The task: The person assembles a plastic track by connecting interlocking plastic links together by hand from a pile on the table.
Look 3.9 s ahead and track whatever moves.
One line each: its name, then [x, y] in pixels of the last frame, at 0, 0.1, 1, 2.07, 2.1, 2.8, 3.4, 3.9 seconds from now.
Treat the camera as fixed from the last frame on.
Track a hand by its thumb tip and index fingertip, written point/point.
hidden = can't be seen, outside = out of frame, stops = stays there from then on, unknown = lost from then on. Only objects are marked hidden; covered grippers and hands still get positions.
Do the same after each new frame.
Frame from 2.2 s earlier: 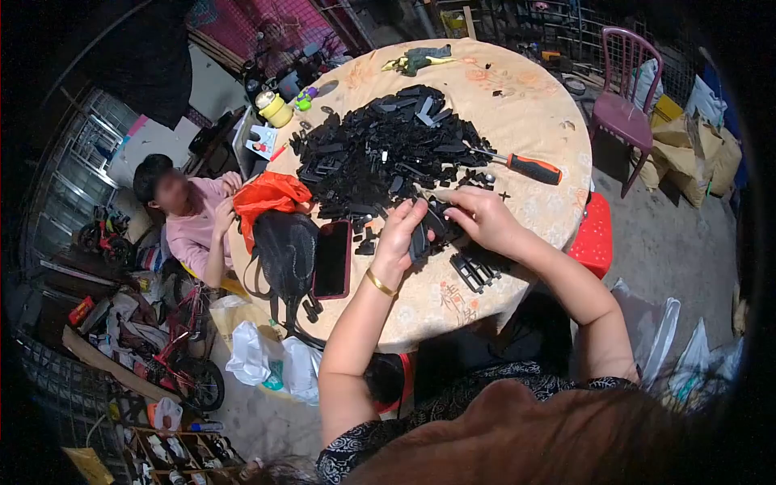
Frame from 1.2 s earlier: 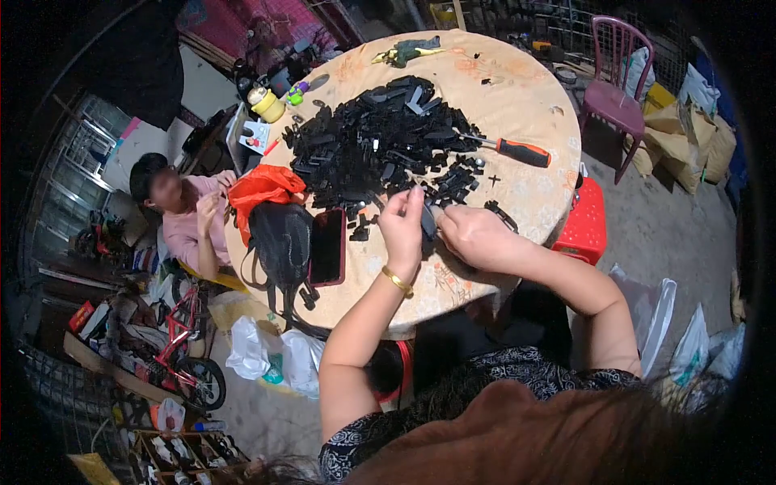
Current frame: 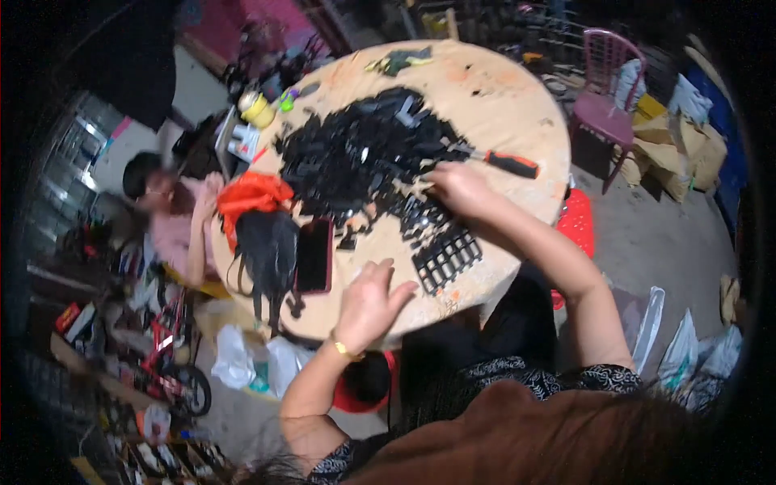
black plastic link: [427, 274] [423, 272] [405, 200] [415, 217] [414, 216] [380, 198] [432, 255] [398, 222]
black plastic link: [435, 268] [435, 268] [435, 268] [435, 268] [435, 268] [435, 268] [445, 262] [414, 218]
left hand: [410, 285]/[388, 267] [432, 277]/[402, 259] [394, 186]/[398, 185] [410, 194]/[407, 205] [410, 194]/[406, 205] [393, 199]/[390, 197] [447, 272]/[434, 252] [403, 197]/[418, 208]
right hand: [431, 191]/[431, 183] [427, 191]/[429, 187] [421, 202]/[415, 193] [424, 214]/[427, 205] [424, 215]/[426, 206] [432, 202]/[436, 192] [441, 163]/[441, 157] [427, 199]/[422, 193]

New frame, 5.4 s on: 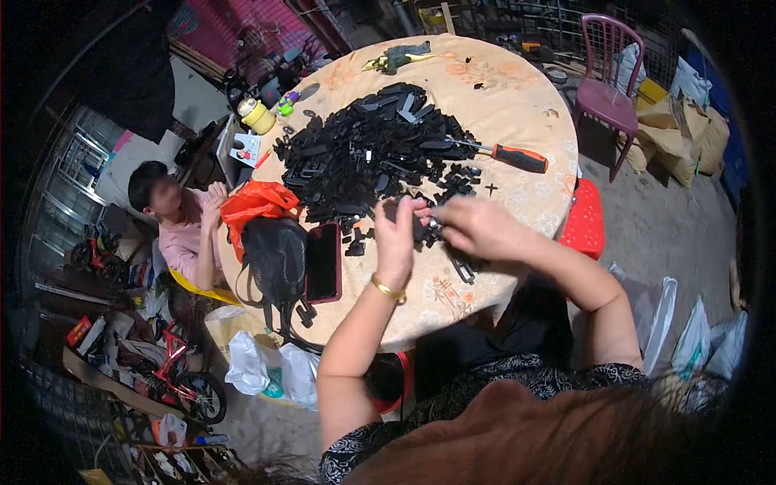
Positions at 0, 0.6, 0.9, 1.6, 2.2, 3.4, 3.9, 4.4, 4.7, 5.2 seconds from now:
black plastic link: [392, 211] [447, 249] [438, 241] [406, 220] [407, 222] [281, 348] hidden hidden hidden hidden
black plastic link: [416, 221] [451, 252] [445, 243] [419, 231] [414, 227] [283, 349] hidden hidden hidden hidden
black plastic link: [461, 264] [461, 264] [462, 256] [446, 225] [440, 241] [286, 351] hidden hidden hidden hidden
black plastic link: [469, 253] [469, 253] [469, 253] hidden hidden [444, 260] [441, 266] [441, 266] [429, 249] [409, 211]
black plastic link: [479, 248] [479, 248] [479, 248] hidden hidden [457, 255] [451, 265] stops
left hand: [407, 197]/[411, 201] [467, 260]/[442, 245] [466, 257]/[450, 237] [435, 217]/[435, 207] [437, 212]/[427, 200] [295, 341]/[282, 338] [256, 347]/[247, 346] [451, 271]/[425, 249] [444, 255]/[427, 240] [390, 188]/[416, 191]
right hand: [451, 230]/[446, 215] [474, 153]/[476, 151] [474, 187]/[475, 179] [459, 223]/[457, 214] [452, 241]/[453, 229] [458, 272]/[460, 237] [443, 163]/[445, 163] [446, 167]/[443, 163] [443, 171]/[431, 157] [435, 169]/[429, 157]

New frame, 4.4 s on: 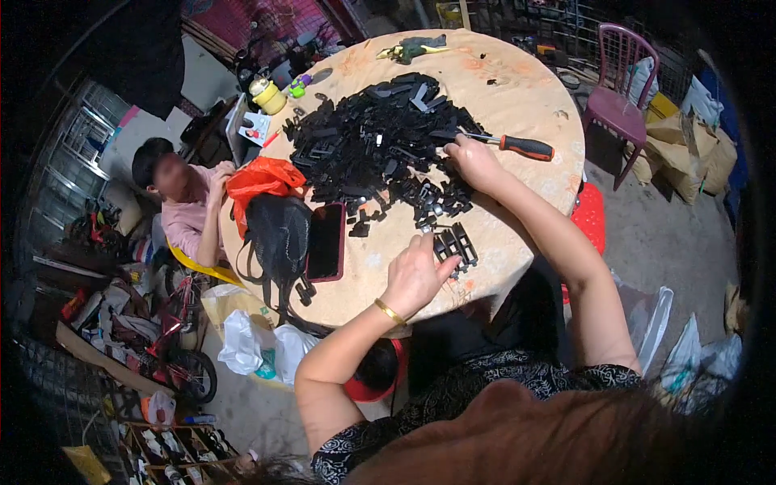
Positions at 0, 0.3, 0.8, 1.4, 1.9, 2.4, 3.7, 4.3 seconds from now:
black plastic link: [444, 252] [433, 235] [416, 197] [422, 198] [425, 210] [434, 216] [411, 210] [416, 207]
black plastic link: [455, 247] [455, 247] [455, 247] [455, 247] [455, 247] [455, 247] [446, 211] [437, 222]
left hand: [454, 258]/[430, 235] [449, 242]/[432, 226] [400, 172]/[425, 177] [403, 172]/[430, 176] [414, 179]/[424, 193] [424, 184]/[425, 197] [432, 199]/[438, 198] [433, 190]/[438, 201]
right hand: [456, 158]/[452, 153] [452, 161]/[442, 146] [444, 158]/[439, 146] [432, 181]/[421, 180] [436, 209]/[432, 193] [449, 226]/[452, 217] [464, 204]/[458, 190] [450, 223]/[453, 213]

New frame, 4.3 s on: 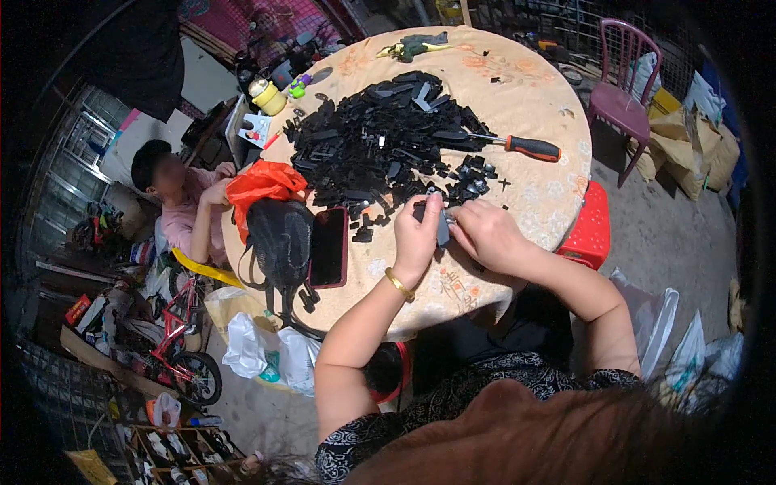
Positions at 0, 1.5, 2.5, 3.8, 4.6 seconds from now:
orange and black screwdriver: [521, 145] [521, 145] [521, 145] [515, 123] hidden
left hand: [437, 195]/[442, 206] [451, 207]/[454, 212] [453, 210]/[444, 199] [305, 346]/[299, 351] [452, 150]/[457, 145]
right hand: [454, 229]/[457, 219] [467, 186]/[461, 182] [466, 245]/[471, 237] [517, 127]/[518, 124] [497, 140]/[492, 127]

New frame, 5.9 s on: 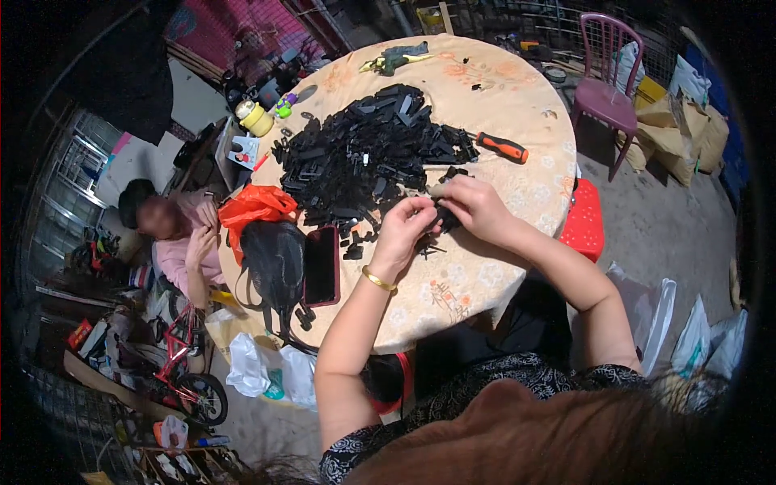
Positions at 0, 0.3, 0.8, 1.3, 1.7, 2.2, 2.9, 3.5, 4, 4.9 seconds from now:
black plastic link: [439, 215] [431, 215] [446, 226] [449, 234] [481, 226] [474, 261] stops
black plastic link: hidden hidden hidden hidden hidden hidden [405, 188] [422, 181] [428, 203] [452, 204]
left hand: [432, 213]/[431, 202] [442, 222]/[431, 196] [437, 212]/[452, 206] [443, 216]/[451, 217] [456, 211]/[465, 208] [391, 173]/[394, 169] [398, 181]/[410, 177] [421, 189]/[410, 173] [416, 187]/[429, 176] [442, 191]/[449, 180]
right hand: [446, 202]/[440, 193] [453, 205]/[450, 197] [453, 211]/[451, 199] [461, 232]/[453, 212] [479, 237]/[477, 209] [472, 204]/[474, 198] [440, 189]/[438, 184] [441, 167]/[436, 170] [442, 180]/[444, 174] [458, 215]/[456, 189]

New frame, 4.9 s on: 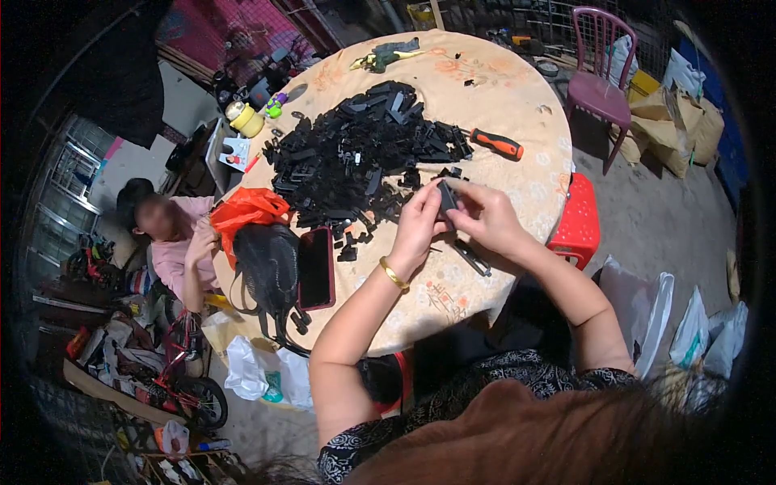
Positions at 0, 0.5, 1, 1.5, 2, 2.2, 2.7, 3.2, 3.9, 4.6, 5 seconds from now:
black plastic link: [446, 204] [474, 258] stops
black plastic link: hidden hidden [372, 175] [411, 186] [439, 205] [440, 206] [441, 209] [488, 218] [487, 254] stops
left hand: [435, 189]/[442, 178] [376, 182]/[369, 185] [377, 182]/[366, 174] [398, 186]/[412, 178] [431, 201]/[441, 188] [431, 197]/[442, 188] [437, 202]/[446, 188] [456, 239]/[450, 221] [462, 246]/[458, 241] [414, 191]/[421, 186] [403, 187]/[424, 179]
right hand: [452, 214]/[449, 188] [476, 253]/[479, 246] [467, 191]/[475, 185] [447, 184]/[441, 174] [449, 186]/[447, 175] [449, 191]/[446, 183] [453, 212]/[445, 192] [492, 229]/[488, 206] [477, 162]/[480, 152] [438, 203]/[439, 188] [466, 202]/[470, 195]

